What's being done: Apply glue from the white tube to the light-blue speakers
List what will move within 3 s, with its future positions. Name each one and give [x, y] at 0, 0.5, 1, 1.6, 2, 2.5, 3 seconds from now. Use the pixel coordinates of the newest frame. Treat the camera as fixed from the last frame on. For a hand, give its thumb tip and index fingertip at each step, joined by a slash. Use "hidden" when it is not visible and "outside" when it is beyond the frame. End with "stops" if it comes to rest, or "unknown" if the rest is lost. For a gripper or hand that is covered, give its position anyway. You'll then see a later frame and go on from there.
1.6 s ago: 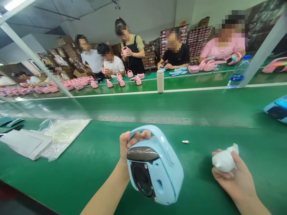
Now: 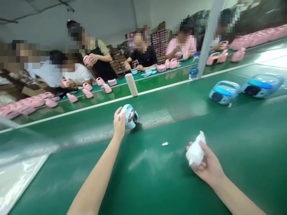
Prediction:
white glue tube: [196, 152] [194, 150] [194, 148] [225, 135] [226, 133] [239, 143] [210, 196]
light-blue speaker: [129, 117] [123, 116] [116, 117] stops
light-blue speaker: [224, 93] [224, 93] [224, 93] [221, 89] [215, 92] [146, 174] [135, 197]
left hand: [124, 112]/[126, 118] [121, 116]/[116, 112] [155, 155]/[156, 140] [209, 91]/[207, 86] [211, 87]/[206, 86] [152, 148]/[148, 142] outside/[145, 181]
right hand: [198, 144]/[191, 145] [197, 141]/[189, 143] [196, 140]/[190, 142] [234, 124]/[216, 129] [229, 121]/[221, 125] [242, 135]/[231, 137] [206, 178]/[198, 180]

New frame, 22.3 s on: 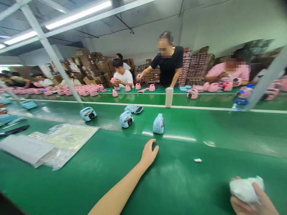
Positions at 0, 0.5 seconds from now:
left hand: [158, 145]/[156, 140] [165, 135]/[162, 133]

